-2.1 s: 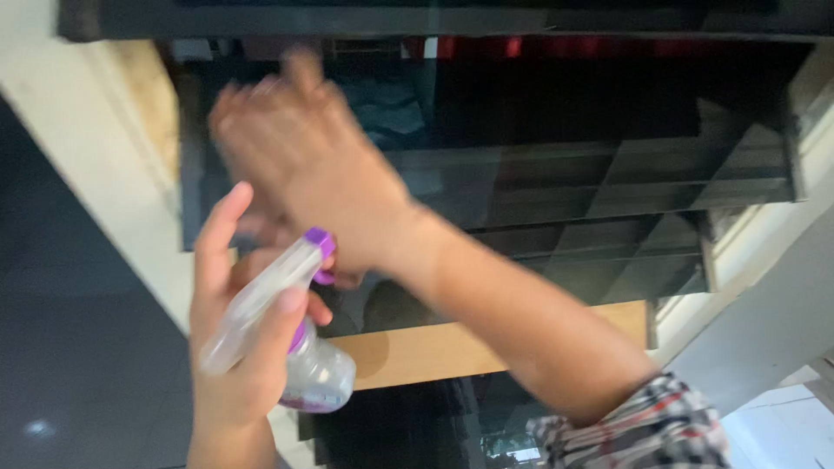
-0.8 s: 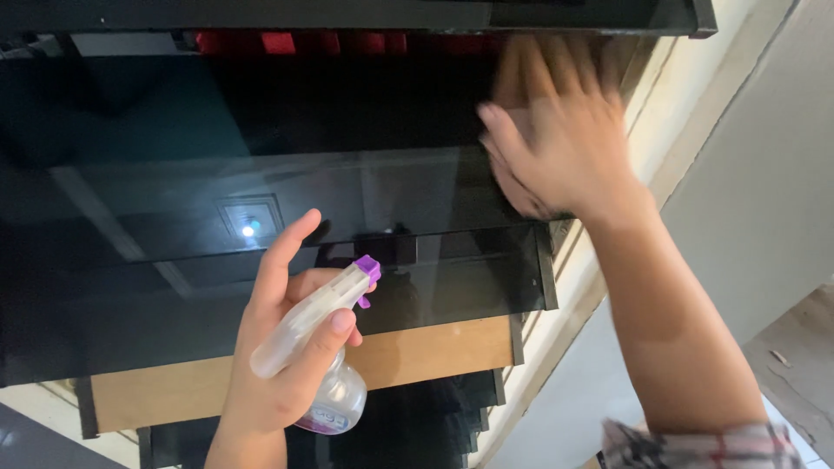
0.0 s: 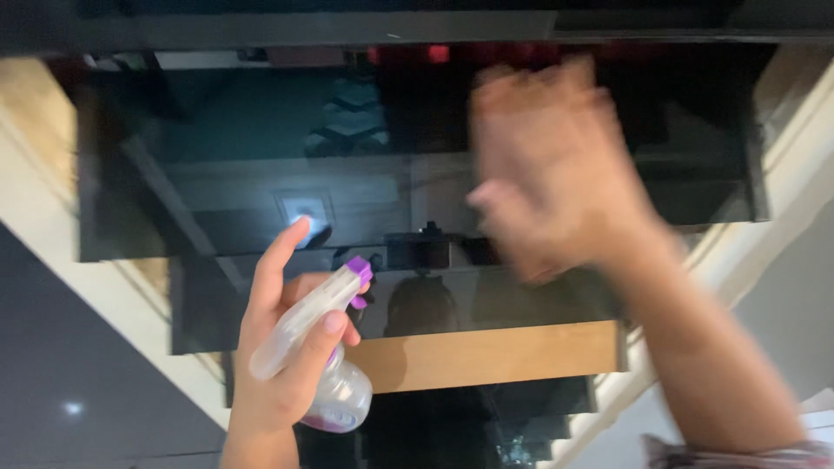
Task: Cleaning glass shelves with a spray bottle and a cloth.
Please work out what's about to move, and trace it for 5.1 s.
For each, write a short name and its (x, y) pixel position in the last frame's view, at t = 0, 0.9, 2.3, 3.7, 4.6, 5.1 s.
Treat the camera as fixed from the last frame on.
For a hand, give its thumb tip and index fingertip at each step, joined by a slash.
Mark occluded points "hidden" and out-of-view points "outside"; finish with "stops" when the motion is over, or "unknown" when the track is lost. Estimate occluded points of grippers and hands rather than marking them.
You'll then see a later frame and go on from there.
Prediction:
clear spray bottle with purple nozzle: (323, 354) (305, 358) (336, 377) (367, 371) (376, 373) (351, 383)
brown cloth: (511, 189) (419, 142) (513, 270) (415, 266) (500, 232) (471, 257)
left hand: (341, 310)/(305, 227) (313, 318)/(279, 236) (342, 336)/(321, 267) (382, 335)/(372, 269) (398, 334)/(380, 266) (363, 341)/(338, 280)
right hand: (485, 200)/(501, 118) (376, 131)/(406, 44) (476, 286)/(512, 226) (401, 257)/(405, 240) (476, 222)/(512, 168) (437, 242)/(466, 190)

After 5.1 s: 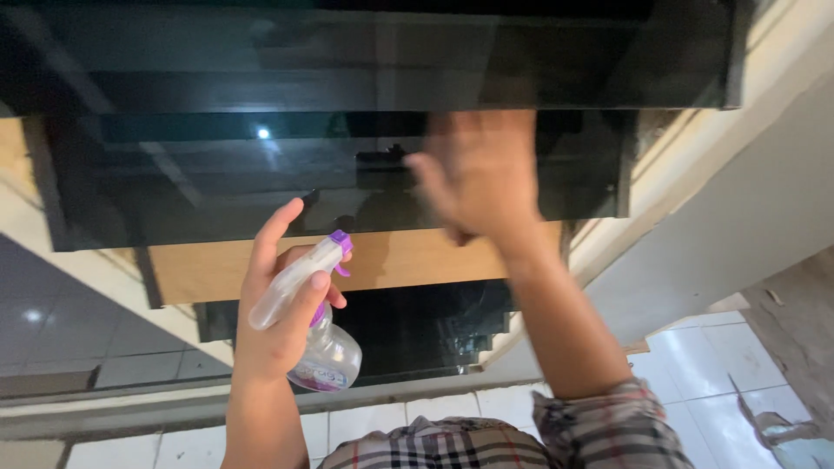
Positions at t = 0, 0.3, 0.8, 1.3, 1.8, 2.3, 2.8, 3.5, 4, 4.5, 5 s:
clear spray bottle with purple nozzle: (314, 318) (312, 316) (315, 319) (290, 326) (296, 322) (331, 317) (379, 310) (391, 309) (406, 310) (384, 326) (371, 329)
brown cloth: (450, 182) (417, 221) (364, 208) (575, 184) (274, 179) (570, 198) (491, 150) (516, 283) (483, 270) (462, 268) hidden
left hand: (326, 274)/(296, 206) (325, 270)/(296, 202) (333, 281)/(310, 208) (305, 285)/(284, 216) (312, 284)/(296, 212) (353, 283)/(340, 214) (405, 274)/(392, 209) (415, 275)/(399, 230) (420, 274)/(404, 253) (394, 294)/(381, 272) (382, 300)/(368, 278)
right hand: (412, 164)/(448, 101) (402, 246)/(411, 163) (332, 170)/(351, 113) (556, 151)/(600, 105) (264, 199)/(251, 111) (568, 171)/(610, 122) (473, 111)/(488, 96) (542, 264)/(534, 233) (487, 240)/(487, 226) (464, 237)/(472, 237) (357, 285)/(349, 259)

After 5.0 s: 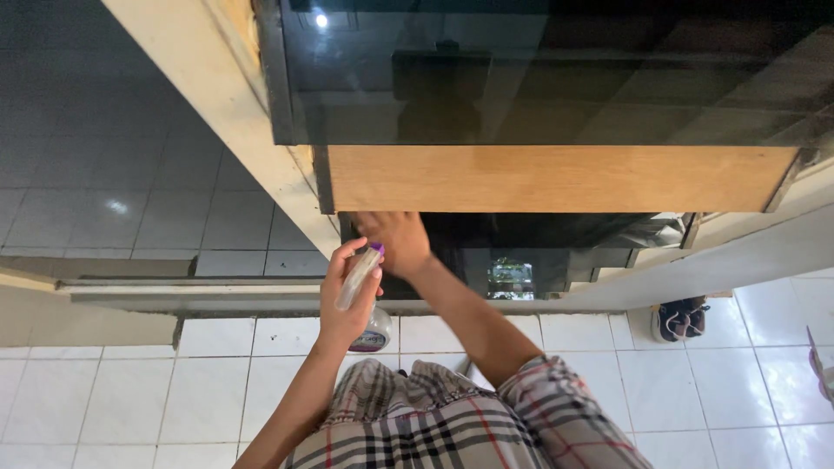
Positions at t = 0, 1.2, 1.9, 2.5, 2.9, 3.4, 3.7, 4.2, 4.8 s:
clear spray bottle with purple nozzle: (365, 300) (399, 304) (384, 302) (368, 296) (350, 299) (348, 299) (352, 304) (375, 306) (394, 301)
brown cloth: hidden (517, 245) (494, 250) (387, 231) (427, 232) (503, 237) (546, 239) (531, 240) (512, 241)
left hand: (379, 270)/(367, 241) (424, 278)/(417, 242) (405, 272)/(396, 242) (387, 266)/(374, 237) (367, 270)/(353, 242) (368, 271)/(355, 242) (373, 276)/(362, 247) (398, 279)/(387, 248) (418, 277)/(409, 243)
right hand: (364, 240)/(356, 211) (522, 212)/(536, 195) (493, 233)/(519, 199) (377, 244)/(371, 204) (416, 197)/(422, 179) (365, 253)/(352, 210) (547, 211)/(578, 179) (400, 249)/(398, 203) (513, 213)/(533, 187)

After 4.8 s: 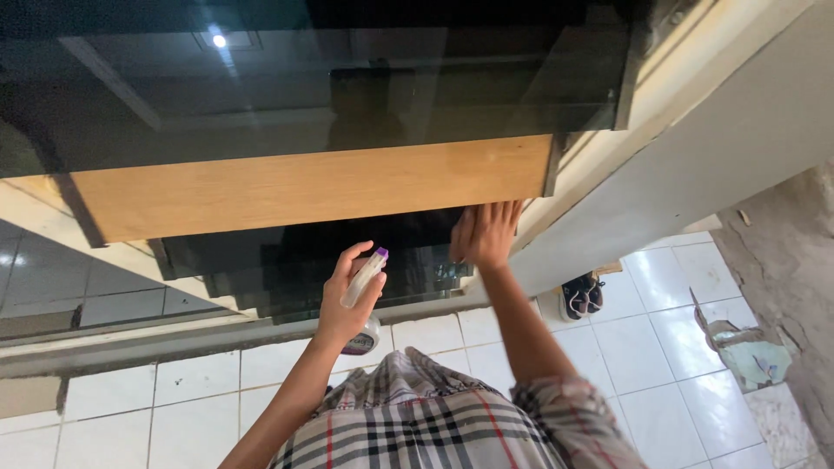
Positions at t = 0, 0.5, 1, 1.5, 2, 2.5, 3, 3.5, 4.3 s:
clear spray bottle with purple nozzle: (361, 301) (349, 302) (340, 304) (303, 314) (302, 314) (334, 314) (374, 302) (395, 295) (388, 263)
brown cloth: (465, 237) (451, 230) (369, 254) (323, 245) (369, 252) (500, 238) (417, 237) (472, 234) (470, 236)
left hand: (382, 275)/(371, 245) (369, 274)/(356, 244) (358, 275)/(343, 247) (318, 284)/(300, 256) (322, 287)/(308, 257) (356, 288)/(345, 258) (400, 280)/(390, 246) (419, 274)/(407, 241) (405, 242)/(388, 224)
right hand: (464, 212)/(479, 186) (446, 193)/(459, 167) (363, 260)/(354, 216) (305, 218)/(312, 206) (365, 236)/(363, 207) (506, 213)/(544, 188) (400, 205)/(408, 221) (464, 227)/(493, 194) (472, 214)/(484, 195)

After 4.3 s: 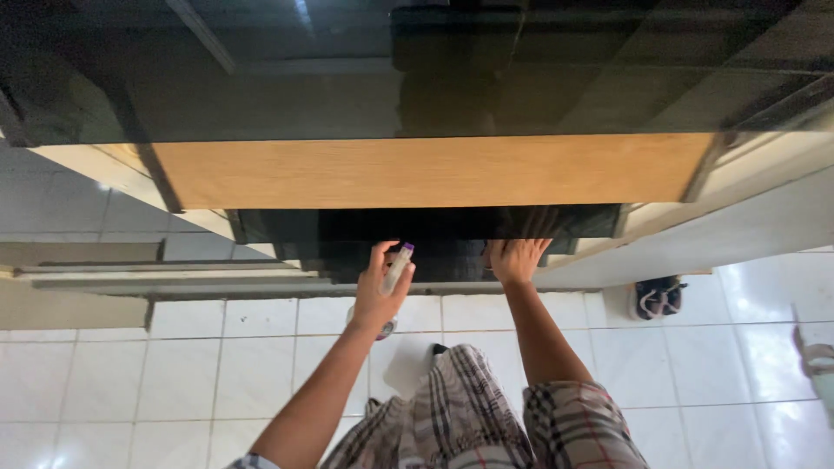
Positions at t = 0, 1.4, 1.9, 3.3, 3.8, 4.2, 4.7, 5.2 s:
clear spray bottle with purple nozzle: (390, 289) (331, 299) (390, 293) (434, 303) (324, 330) (288, 339) (321, 311) (291, 329)
brown cloth: (494, 257) (332, 236) (461, 234) (464, 252) (338, 237) (305, 238) (429, 278) (364, 251)
left hand: (412, 267)/(396, 242) (350, 282)/(333, 252) (411, 285)/(399, 250) (458, 297)/(447, 257) (344, 318)/(325, 283) (309, 328)/(290, 293) (343, 297)/(327, 258) (307, 305)/(285, 267)
right hand: (499, 232)/(517, 211) (331, 230)/(326, 211) (461, 210)/(488, 188) (492, 233)/(528, 227) (334, 226)/(337, 195) (327, 251)/(293, 234) (434, 287)/(417, 267) (357, 239)/(357, 206)

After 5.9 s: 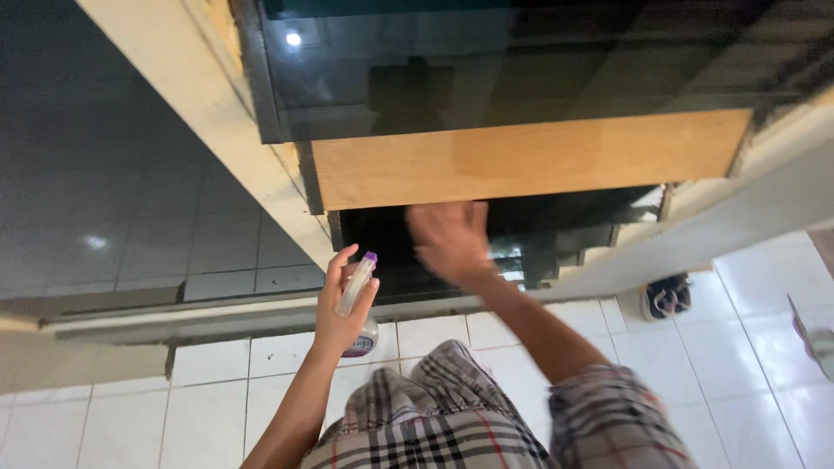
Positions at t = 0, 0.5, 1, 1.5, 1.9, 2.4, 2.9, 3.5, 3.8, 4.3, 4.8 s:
clear spray bottle with purple nozzle: (357, 302) (417, 291) (463, 284) (477, 286) (464, 287) (379, 302) (325, 322) (361, 307) (395, 305) (415, 304) (406, 308)
brown cloth: (422, 240) (436, 230) (580, 230) (466, 225) (546, 241) (399, 234) (312, 247) (547, 220) (380, 239) (506, 236) (546, 259)
left hand: (376, 282)/(357, 248) (441, 279)/(427, 238) (490, 273)/(476, 231) (504, 274)/(487, 230) (492, 275)/(476, 232) (398, 281)/(372, 246) (344, 297)/(320, 263) (385, 289)/(368, 249) (420, 290)/(405, 246) (441, 290)/(425, 244) (436, 295)/(427, 253)
right hand: (423, 251)/(416, 208) (439, 208)/(446, 203) (571, 205)/(576, 183) (460, 229)/(461, 214) (538, 233)/(585, 205) (375, 203)/(379, 189) (328, 288)/(305, 242) (575, 189)/(602, 179) (396, 250)/(396, 221) (513, 215)/(533, 186) (589, 235)/(593, 228)

